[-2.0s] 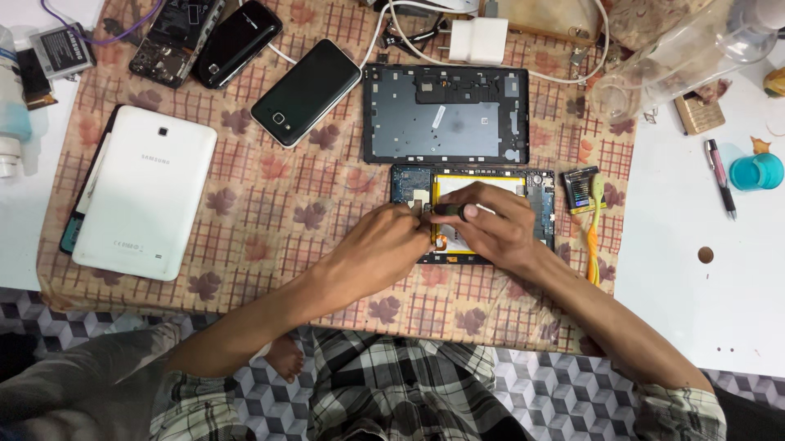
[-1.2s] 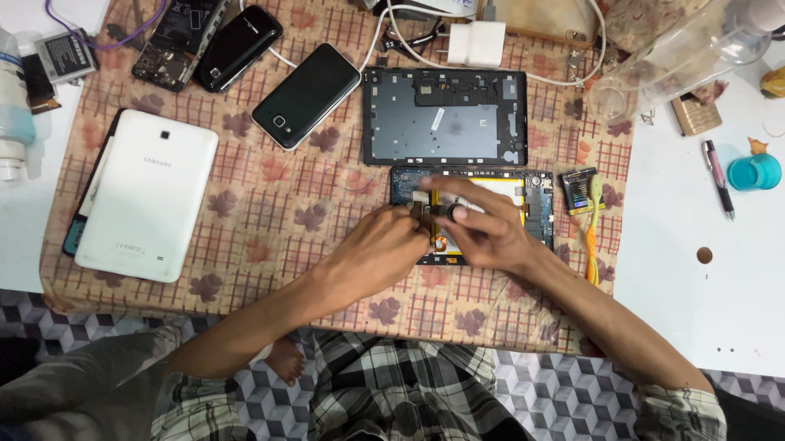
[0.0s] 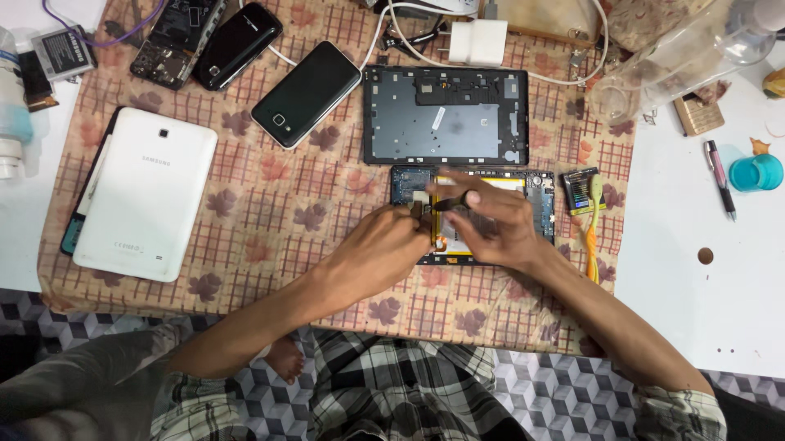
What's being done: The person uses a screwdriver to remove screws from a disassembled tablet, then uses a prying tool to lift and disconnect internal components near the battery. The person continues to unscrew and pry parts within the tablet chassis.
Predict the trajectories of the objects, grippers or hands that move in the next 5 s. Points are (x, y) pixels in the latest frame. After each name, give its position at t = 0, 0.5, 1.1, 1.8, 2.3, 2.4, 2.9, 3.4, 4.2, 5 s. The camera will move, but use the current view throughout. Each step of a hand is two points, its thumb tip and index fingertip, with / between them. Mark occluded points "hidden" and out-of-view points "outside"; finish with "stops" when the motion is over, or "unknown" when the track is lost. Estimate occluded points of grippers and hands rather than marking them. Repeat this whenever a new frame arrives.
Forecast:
right hand: (443, 217)/(468, 196) (440, 215)/(461, 206) (448, 214)/(457, 208) (435, 222)/(457, 206) (432, 216)/(446, 207) (432, 221)/(464, 206) (436, 214)/(454, 206) (429, 214)/(457, 197) stops

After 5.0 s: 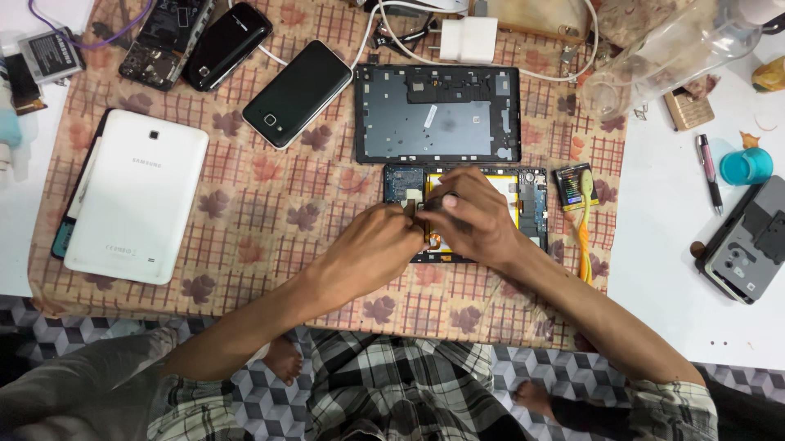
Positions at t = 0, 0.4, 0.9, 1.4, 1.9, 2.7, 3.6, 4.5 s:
left hand: (391, 240)/(401, 241) (399, 243)/(400, 244) (390, 234)/(403, 238) (397, 242)/(405, 243) (390, 236)/(401, 237) (387, 236)/(402, 234) (388, 234)/(398, 237) (397, 226)/(386, 219)
right hand: (417, 212)/(443, 196) (423, 213)/(447, 191) (434, 221)/(436, 217) (424, 221)/(444, 210) (427, 214)/(433, 207) (423, 220)/(452, 198) (425, 217)/(440, 192) (423, 213)/(449, 187)

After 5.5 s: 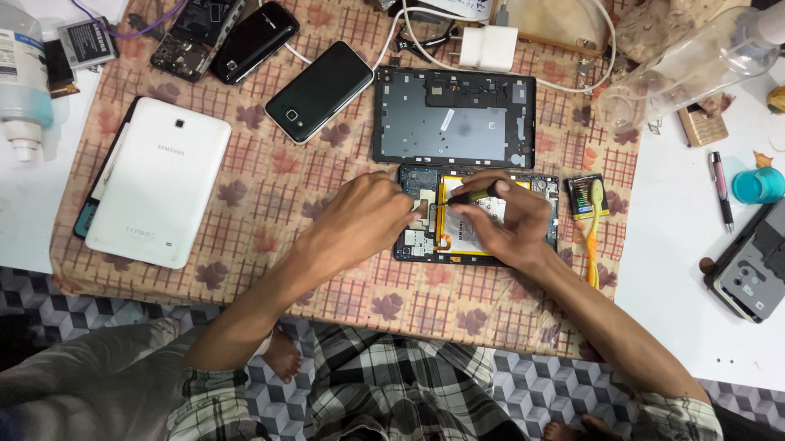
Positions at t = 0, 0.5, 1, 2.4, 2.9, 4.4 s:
black and green precision screwdriver: (472, 196) (533, 156) (509, 130) (447, 113) (472, 117) (507, 141)
left hand: (414, 216)/(399, 215) (411, 215)/(409, 199) (396, 200)/(402, 185) (390, 195)/(384, 189) (401, 170)/(396, 143) (432, 187)/(427, 174)
right hand: (457, 214)/(495, 185) (507, 165)/(576, 142) (494, 143)/(543, 110) (438, 123)/(466, 88) (460, 124)/(519, 87) (482, 153)/(556, 123)

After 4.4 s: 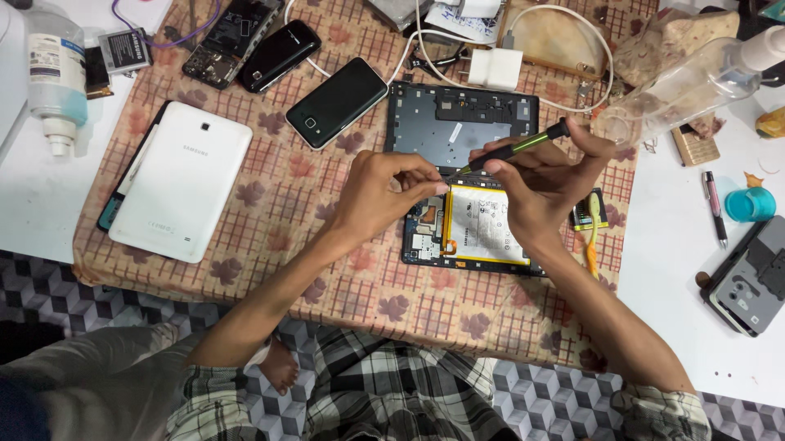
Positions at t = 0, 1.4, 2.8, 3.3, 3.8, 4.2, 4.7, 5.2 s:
black and green precision screwdriver: (515, 148) (524, 150) (529, 152) (528, 152) (525, 148) (499, 151) (469, 150) (457, 152)
left hand: (443, 191)/(438, 178) (445, 193)/(439, 185) (447, 193)/(442, 183) (447, 195)/(443, 184) (441, 171)/(436, 167) (469, 255)/(453, 243) (474, 276)/(452, 251) (478, 276)/(456, 250)
right hand: (491, 159)/(561, 132) (496, 159)/(571, 133) (496, 165)/(577, 140) (496, 164)/(576, 139) (499, 159)/(576, 133) (479, 164)/(533, 130) (458, 164)/(496, 130) (450, 165)/(482, 132)

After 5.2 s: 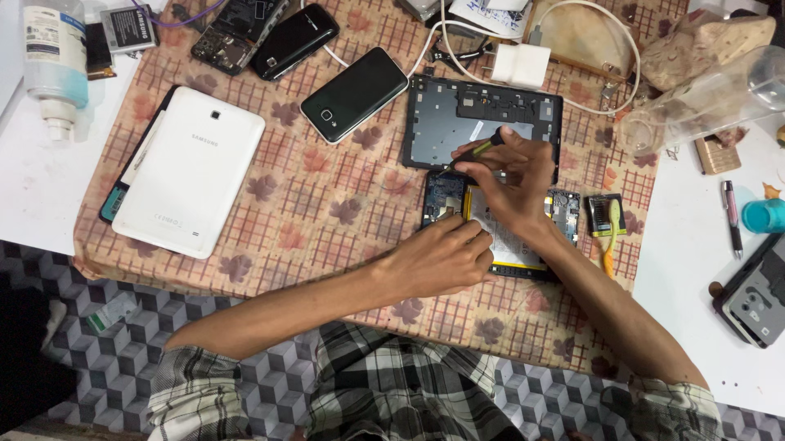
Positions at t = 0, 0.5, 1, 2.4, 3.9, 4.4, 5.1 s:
black and green precision screwdriver: (477, 149) (474, 152) (452, 168) (450, 165) (452, 166) (444, 164) (446, 160)
left hand: (490, 276)/(468, 249) (472, 257)/(467, 249) (471, 255)/(467, 248) (494, 282)/(478, 279) (483, 296)/(470, 293) stops
right hand: (468, 163)/(507, 130) (462, 165)/(504, 132) (440, 178)/(461, 150) (446, 179)/(459, 150) (450, 175)/(462, 147) (434, 173)/(449, 147) (440, 179)/(453, 150)

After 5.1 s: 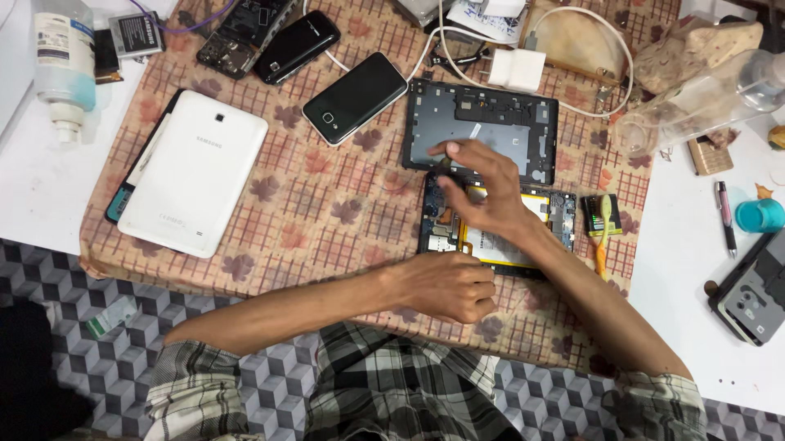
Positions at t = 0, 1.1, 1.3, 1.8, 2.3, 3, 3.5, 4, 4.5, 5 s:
black and green precision screwdriver: (444, 163) (443, 159) (444, 160) (452, 154) (482, 137) (459, 143) (464, 140) (478, 142) (464, 136) (497, 135)
left hand: (480, 295)/(468, 293) (480, 297)/(467, 295) (478, 297)/(466, 295) (480, 291)/(462, 292) (479, 296)/(463, 295) (480, 294)/(464, 292) (481, 295)/(463, 293) (478, 292)/(464, 292) (477, 296)/(462, 295) (490, 273)/(476, 274)
right hand: (437, 181)/(451, 152) (440, 176)/(453, 147) (429, 169)/(449, 139) (441, 179)/(468, 141) (462, 154)/(513, 117) (446, 151)/(482, 121) (451, 150)/(487, 117) (461, 158)/(507, 119) (451, 148)/(490, 112) (473, 146)/(534, 106)

